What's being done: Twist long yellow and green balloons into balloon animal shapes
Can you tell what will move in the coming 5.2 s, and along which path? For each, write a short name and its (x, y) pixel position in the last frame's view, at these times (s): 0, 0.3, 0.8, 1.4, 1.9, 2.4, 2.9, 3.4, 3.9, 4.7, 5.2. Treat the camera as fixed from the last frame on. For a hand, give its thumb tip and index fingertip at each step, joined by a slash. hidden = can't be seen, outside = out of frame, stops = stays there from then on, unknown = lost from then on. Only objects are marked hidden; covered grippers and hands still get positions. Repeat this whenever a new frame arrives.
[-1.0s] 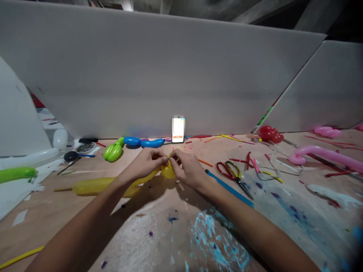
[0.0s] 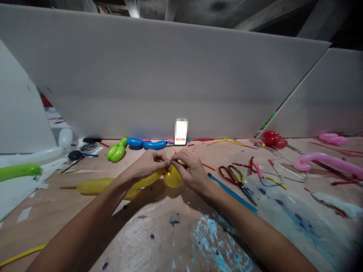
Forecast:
yellow twisted balloon with lobes: (172, 177) (176, 174) (179, 174) (176, 169) (175, 146) (174, 136) (175, 130) (174, 138) (173, 138) (193, 121) (227, 109)
long yellow balloon: (109, 185) (112, 185) (116, 185) (120, 183) (122, 181) (123, 184) (146, 195) (141, 195) (142, 196) (158, 174) (173, 165)
left hand: (173, 166)/(170, 169) (175, 158)/(175, 163) (177, 160)/(177, 163) (177, 160)/(176, 162) (175, 156)/(174, 157) (170, 149)/(169, 151) (174, 151)/(172, 153) (174, 157)/(176, 156) (174, 158)/(174, 155) (156, 140)/(155, 142) (175, 178)/(176, 167)
right hand: (174, 162)/(170, 164) (177, 156)/(175, 159) (179, 154)/(177, 158) (177, 156)/(176, 161) (179, 156)/(180, 162) (180, 155)/(176, 155) (180, 154)/(177, 153) (172, 160)/(170, 157) (174, 157)/(171, 158) (200, 140)/(199, 141) (217, 131)/(215, 133)

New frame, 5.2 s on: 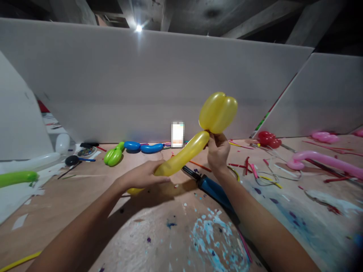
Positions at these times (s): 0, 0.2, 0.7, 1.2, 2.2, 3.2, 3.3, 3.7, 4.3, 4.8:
yellow twisted balloon with lobes: (218, 113) (194, 121) (216, 133) (210, 146) hidden (178, 159) (176, 162) (175, 163) (173, 158) (176, 176)
long yellow balloon: (168, 168) (165, 161) (160, 163) (143, 170) (136, 167) (131, 165) (131, 165) (129, 164) stops
left hand: (170, 180)/(172, 169) (165, 173)/(166, 162) (162, 173)/(164, 161) (141, 177)/(144, 165) (168, 172)/(169, 162) (164, 157)/(166, 160) (165, 162)/(167, 164) (164, 160)/(166, 160) (161, 160)/(163, 159) (163, 159)/(163, 160)
right hand: (209, 134)/(208, 135) (205, 134)/(203, 134) (203, 136)/(191, 138) (207, 152)/(209, 141) unknown

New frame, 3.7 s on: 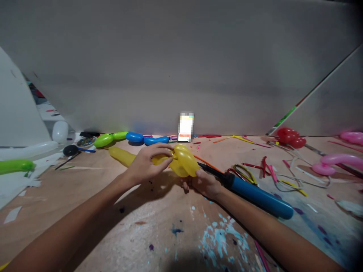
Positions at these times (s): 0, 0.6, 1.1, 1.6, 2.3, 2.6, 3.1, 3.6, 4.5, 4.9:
yellow twisted balloon with lobes: (184, 161) (182, 155) (186, 178) (184, 176) (189, 179) (189, 188) (193, 188) (179, 169) (177, 155) (176, 149)
long yellow balloon: (130, 161) (127, 163) (129, 164) (132, 167) (133, 164) (132, 159) (134, 163) (129, 165) (129, 168) (100, 144)
left hand: (172, 158)/(174, 157) (167, 157)/(170, 155) (170, 157)/(170, 158) (173, 158)/(173, 160) (178, 163)/(179, 160) (178, 171)/(176, 172) (178, 163)/(179, 167) (174, 157)/(175, 158) (177, 166)/(179, 169) (176, 167)/(174, 169)
right hand: (196, 172)/(182, 174) (191, 168)/(183, 159) (175, 162)/(172, 164) (179, 160)/(173, 164) (179, 159)/(175, 162) (176, 169)/(173, 175) (181, 167)/(176, 163) (185, 158)/(183, 160) unknown

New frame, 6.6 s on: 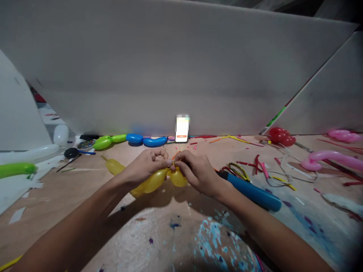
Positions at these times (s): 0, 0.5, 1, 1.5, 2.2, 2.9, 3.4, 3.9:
yellow twisted balloon with lobes: (179, 176) (180, 184) (178, 187) (176, 181) (176, 178) (175, 180) (176, 190) (174, 187)
long yellow balloon: (139, 189) (137, 192) (135, 194) (134, 188) (128, 199) (119, 200) (122, 204) (124, 200)
left hand: (175, 162)/(166, 162) (174, 172)/(163, 163) (172, 180)/(157, 166) (173, 171)/(163, 164) (174, 172)/(161, 166) (175, 176)/(172, 170) (175, 180)/(175, 180) (174, 167)/(170, 168)
right hand: (177, 162)/(174, 165) (176, 171)/(170, 175) (174, 179)/(167, 181) (177, 169)/(174, 172) (174, 171)/(171, 174) (172, 169)/(173, 175) (171, 170)/(170, 174) (171, 169)/(171, 167)

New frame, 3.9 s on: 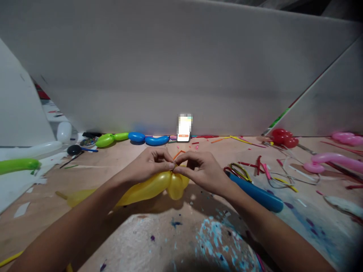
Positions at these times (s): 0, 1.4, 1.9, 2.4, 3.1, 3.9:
yellow twisted balloon with lobes: (177, 185) (184, 195) (188, 203) (193, 201) (187, 195) (186, 194)
right hand: (174, 168)/(174, 166) (178, 161)/(175, 162) (179, 174)/(175, 170) (183, 175)/(183, 180) (180, 167)/(176, 169) (184, 173)/(181, 175)

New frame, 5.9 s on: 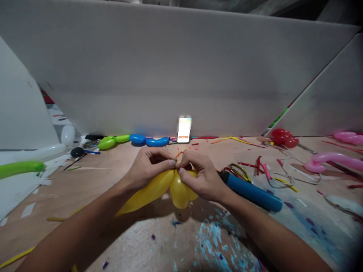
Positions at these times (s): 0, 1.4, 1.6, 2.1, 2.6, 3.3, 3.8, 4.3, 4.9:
yellow twisted balloon with lobes: (182, 190) (181, 184) (186, 186) (191, 195) (181, 182) (184, 194) (180, 192) (180, 190) (187, 195)
long yellow balloon: (130, 204) (113, 190) (114, 189) (119, 185) (120, 185) (120, 169) (138, 146) (124, 155) (132, 170)
left hand: (178, 163)/(176, 163) (172, 158)/(175, 161) (171, 160)/(175, 162) (172, 161)/(176, 164) (172, 161)/(176, 163) (173, 165)/(178, 168) (172, 166)/(178, 168) (171, 163)/(174, 164) (177, 166)/(178, 168)
right hand: (181, 171)/(182, 174) (175, 164)/(176, 170) (176, 162)/(175, 161) (180, 158)/(181, 160) (184, 167)/(176, 167) (181, 166)/(172, 168) (181, 167)/(178, 169) (179, 164)/(174, 165) (179, 168)/(180, 171)

